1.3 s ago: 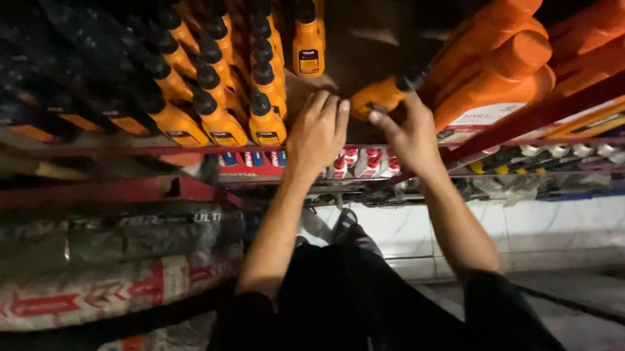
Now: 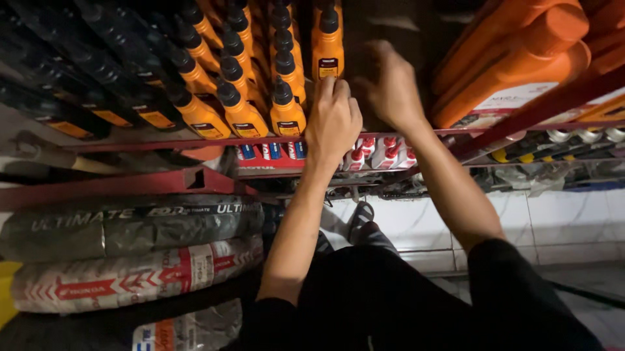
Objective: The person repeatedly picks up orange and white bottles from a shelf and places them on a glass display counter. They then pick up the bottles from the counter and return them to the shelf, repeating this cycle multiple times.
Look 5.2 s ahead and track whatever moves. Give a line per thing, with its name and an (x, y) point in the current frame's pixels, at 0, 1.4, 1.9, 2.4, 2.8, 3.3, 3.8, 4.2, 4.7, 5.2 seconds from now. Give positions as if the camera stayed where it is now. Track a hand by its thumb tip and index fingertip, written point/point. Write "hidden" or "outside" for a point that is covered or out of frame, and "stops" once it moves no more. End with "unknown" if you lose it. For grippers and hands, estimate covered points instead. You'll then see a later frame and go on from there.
small orange bottle with black cap: hidden hidden outside outside outside outside outside outside outside (385, 243)
left hand: (348, 96)/(346, 90) (381, 283)/(370, 280) outside outside outside outside outside outside outside (391, 252)/(382, 247)
right hand: (358, 80)/(368, 43) (384, 238)/(363, 229) outside outside outside outside outside outside (472, 332)/(455, 340) (393, 239)/(369, 235)

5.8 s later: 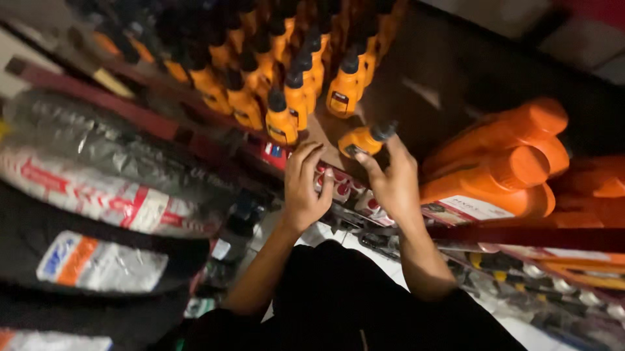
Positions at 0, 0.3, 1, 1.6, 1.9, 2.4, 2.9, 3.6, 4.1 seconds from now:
small orange bottle with black cap: (363, 140) (338, 111) (330, 106) stops
left hand: (330, 171)/(321, 147) (328, 166)/(329, 148) (327, 172)/(330, 154) (301, 207)/(302, 191) (277, 282)/(275, 269) outside outside outside outside
right hand: (360, 156)/(371, 132) (336, 128)/(351, 108) (351, 160)/(369, 146) (310, 235)/(310, 228) (294, 239)/(300, 241) outside/(291, 350) outside outside outside

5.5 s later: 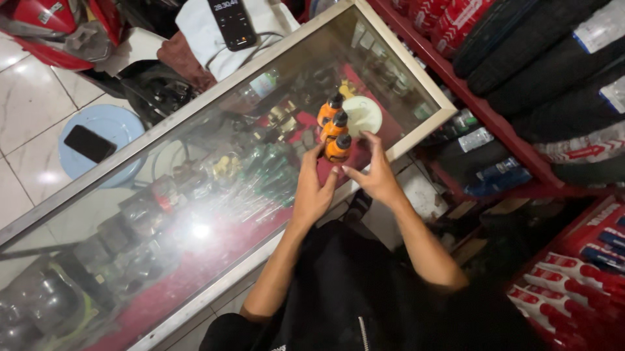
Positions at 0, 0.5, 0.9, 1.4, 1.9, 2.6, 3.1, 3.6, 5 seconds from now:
small orange bottle with black cap: (338, 149) (368, 169) (465, 156) (618, 229) outside outside outside outside outside
left hand: (335, 168)/(321, 142) (359, 183)/(357, 165) (450, 170)/(449, 153) (609, 228)/(622, 215) outside outside outside outside (424, 184)/(431, 167)
right hand: (343, 169)/(363, 129) (366, 186)/(371, 167) (448, 177)/(450, 162) (567, 238)/(581, 238) outside outside outside (597, 255)/(607, 267) (433, 198)/(431, 189)

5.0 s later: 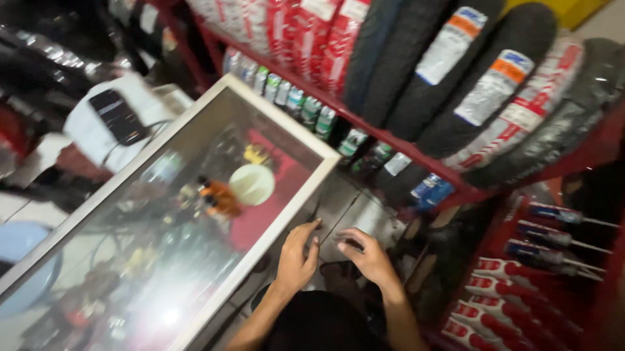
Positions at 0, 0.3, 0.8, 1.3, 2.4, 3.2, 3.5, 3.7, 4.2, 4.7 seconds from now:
small orange bottle with black cap: (224, 205) (224, 205) (224, 205) (218, 203) (466, 207) outside outside outside outside outside
left hand: (317, 238)/(319, 220) (251, 258)/(239, 239) (241, 241)/(220, 217) (232, 219)/(206, 200) (458, 221)/(472, 189) (609, 248)/outside (606, 250)/outside (611, 251)/outside (607, 248)/outside (550, 244)/(569, 245)
right hand: (339, 244)/(338, 234) (277, 245)/(278, 225) (241, 226)/(252, 189) (237, 225)/(241, 192) (458, 221)/(471, 215) outside outside outside outside (502, 268)/(522, 272)

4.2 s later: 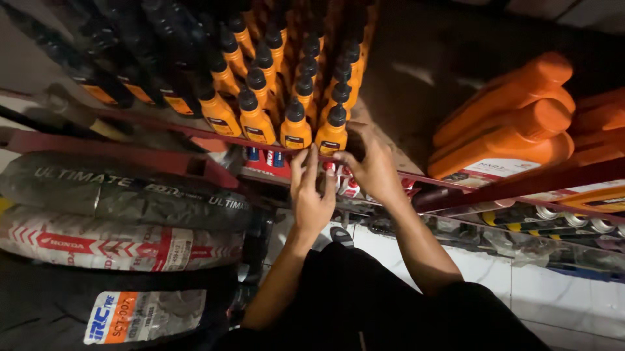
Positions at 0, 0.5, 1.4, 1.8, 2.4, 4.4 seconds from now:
left hand: (330, 172)/(314, 145) (327, 194)/(322, 180) (325, 344)/(315, 341) outside outside (186, 169)/(167, 158)
right hand: (335, 154)/(349, 123) (377, 238)/(366, 214) (353, 312)/(337, 305) outside outside unknown

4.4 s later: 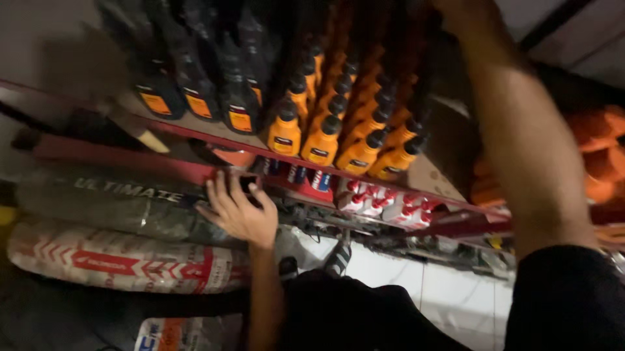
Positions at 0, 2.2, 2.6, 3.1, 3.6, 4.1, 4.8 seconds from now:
white bottle with red nozzle: hidden hidden (375, 209) (368, 209) (378, 271) outside outside
left hand: (248, 183)/(231, 171) (250, 186)/(236, 173) (300, 215)/(289, 204) (375, 238)/(365, 222) (389, 290)/(370, 280) outside outside

